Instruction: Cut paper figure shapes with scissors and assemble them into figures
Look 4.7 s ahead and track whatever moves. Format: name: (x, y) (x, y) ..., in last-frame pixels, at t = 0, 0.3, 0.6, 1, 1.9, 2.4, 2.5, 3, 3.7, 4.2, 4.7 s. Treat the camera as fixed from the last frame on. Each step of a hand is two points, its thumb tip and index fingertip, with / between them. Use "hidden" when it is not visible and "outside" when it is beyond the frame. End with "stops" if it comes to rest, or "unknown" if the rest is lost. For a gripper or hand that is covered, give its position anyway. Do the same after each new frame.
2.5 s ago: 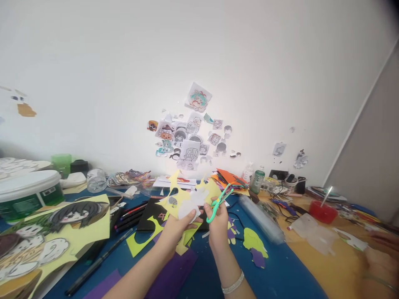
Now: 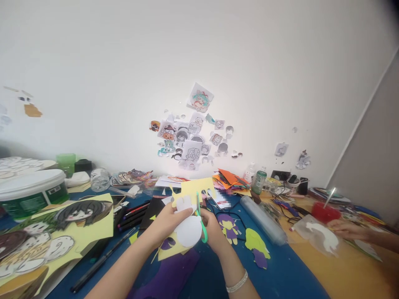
green scissors: (200, 218) (199, 213) (197, 209) (198, 214) (190, 225) (199, 215) (200, 213) (193, 213) (194, 216) stops
white paper figure template: (188, 224) (189, 223) (188, 222) (186, 226) (170, 234) (185, 210) (186, 209) (179, 207) (178, 203) (179, 201) (181, 200)
yellow paper sheet with cut-out holes: (189, 204) (190, 203) (189, 202) (189, 205) (183, 213) (182, 210) (183, 209) (184, 205) stops
left hand: (194, 207)/(194, 204) (195, 206)/(194, 206) (194, 206)/(192, 205) (195, 208)/(193, 209) (184, 217)/(182, 213) (173, 207)/(178, 218) (181, 221)/(184, 231) (193, 209)/(189, 213) (189, 204)/(184, 203) (189, 204)/(186, 206) (190, 207)/(186, 202)
right hand: (189, 225)/(185, 212) (188, 221)/(185, 208) (186, 224)/(185, 215) (185, 226)/(187, 218) (180, 245)/(184, 236) (187, 221)/(185, 214) (186, 220)/(186, 211) (184, 215)/(183, 211) (180, 225)/(185, 219) (181, 227)/(186, 221) (185, 232)/(188, 222)

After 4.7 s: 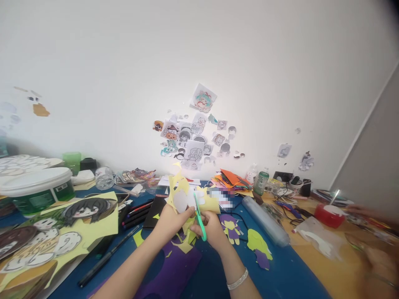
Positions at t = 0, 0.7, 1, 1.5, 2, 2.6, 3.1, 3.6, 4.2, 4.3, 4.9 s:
green scissors: (199, 218) (197, 219) (198, 218) (204, 220) (199, 222) (200, 221) (200, 208) (198, 206) stops
white paper figure template: (185, 199) (177, 208) (183, 216) (185, 225) (185, 226) (188, 227) (193, 224) (193, 224) (195, 225) (195, 226) (193, 230)
left hand: (193, 207)/(189, 201) (169, 185)/(159, 167) (183, 202)/(183, 199) (192, 205)/(186, 215) (195, 207)/(192, 208) (196, 207)/(192, 210) (197, 203)/(194, 203) stops
right hand: (188, 230)/(191, 221) (187, 230)/(188, 221) (188, 231)/(189, 223) (199, 233)/(194, 230) (197, 236)/(194, 230) (194, 234)/(196, 227) (189, 223)/(188, 219) (189, 224)/(192, 225) stops

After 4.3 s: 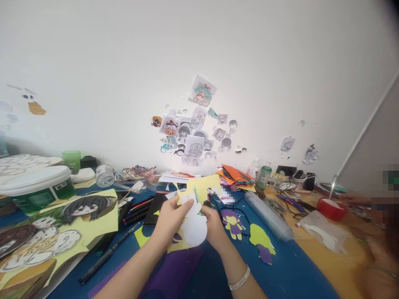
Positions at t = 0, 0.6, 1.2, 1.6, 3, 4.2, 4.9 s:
green scissors: (198, 201) (198, 200) (201, 213) (200, 215) (200, 228) (205, 203) (202, 209)
white paper figure template: (195, 223) (193, 227) (191, 231) (185, 234) (170, 245) (189, 210) (178, 196)
yellow paper sheet with cut-out holes: (193, 201) (193, 205) (193, 210) (191, 213) (176, 228) (188, 205) (182, 199)
right hand: (190, 219)/(191, 221) (189, 219)/(192, 220) (187, 223)/(190, 213) (187, 226)/(191, 212) (196, 245)/(194, 243) (195, 208)/(191, 204) (196, 213)/(191, 213)

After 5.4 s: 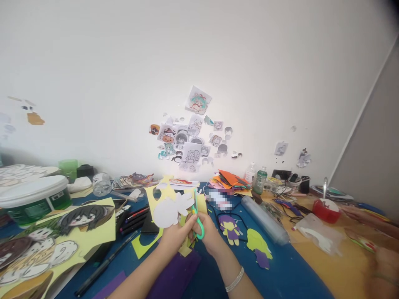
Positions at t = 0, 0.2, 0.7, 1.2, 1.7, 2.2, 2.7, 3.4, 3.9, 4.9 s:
white paper figure template: (167, 211) (163, 214) (165, 214) (167, 215) (167, 214) (171, 207) (173, 201) (174, 197) (179, 197) (180, 197)
yellow paper sheet with cut-out holes: (173, 208) (171, 209) (172, 209) (174, 211) (174, 211) (177, 209) (180, 207) (181, 207) (183, 208) (182, 211)
right hand: (189, 221)/(189, 229) (186, 230)/(184, 235) (183, 234)/(182, 231) (184, 232)/(182, 225) (183, 233)/(184, 224) (185, 236)/(189, 224) (186, 231)/(190, 223) (185, 234)/(189, 224) (186, 237)/(186, 227) (184, 240)/(184, 229)

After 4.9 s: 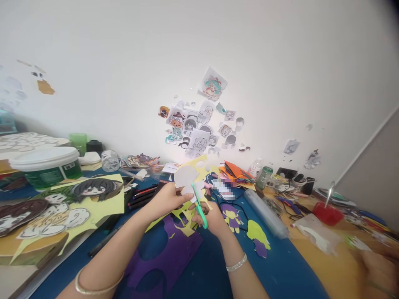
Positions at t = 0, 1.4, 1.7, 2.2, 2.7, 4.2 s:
white paper figure template: (188, 180) (189, 183) (189, 184) (192, 192) (191, 214) (196, 221)
left hand: (193, 195)/(188, 201) (201, 192)/(197, 191) (200, 190)/(197, 184) (192, 188)/(195, 174) (196, 195)/(191, 198) (200, 193)/(197, 200)
right hand: (190, 221)/(190, 211) (196, 212)/(194, 206) (195, 212)/(195, 204) (192, 215)/(193, 207) (193, 216)/(193, 202) (194, 213)/(193, 199)

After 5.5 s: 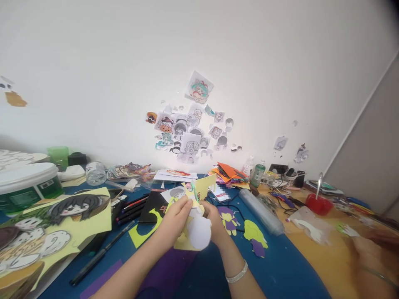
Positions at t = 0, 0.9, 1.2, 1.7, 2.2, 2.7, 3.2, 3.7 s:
green scissors: hidden (195, 193) (195, 193) (194, 198) (194, 209) (200, 205) (204, 202) (200, 196)
white paper figure template: (198, 227) (200, 228) (201, 229) (192, 235) (181, 241) (183, 211) (184, 200) hidden
yellow paper sheet with cut-out holes: (190, 208) (190, 210) (188, 216) (182, 222) (174, 222) (182, 207) (186, 204) hidden
left hand: (194, 199)/(189, 211) (192, 197)/(188, 211) (192, 199)/(186, 212) (190, 201)/(184, 213) (188, 204)/(177, 216) (177, 209)/(170, 222) (196, 202)/(194, 203) unknown

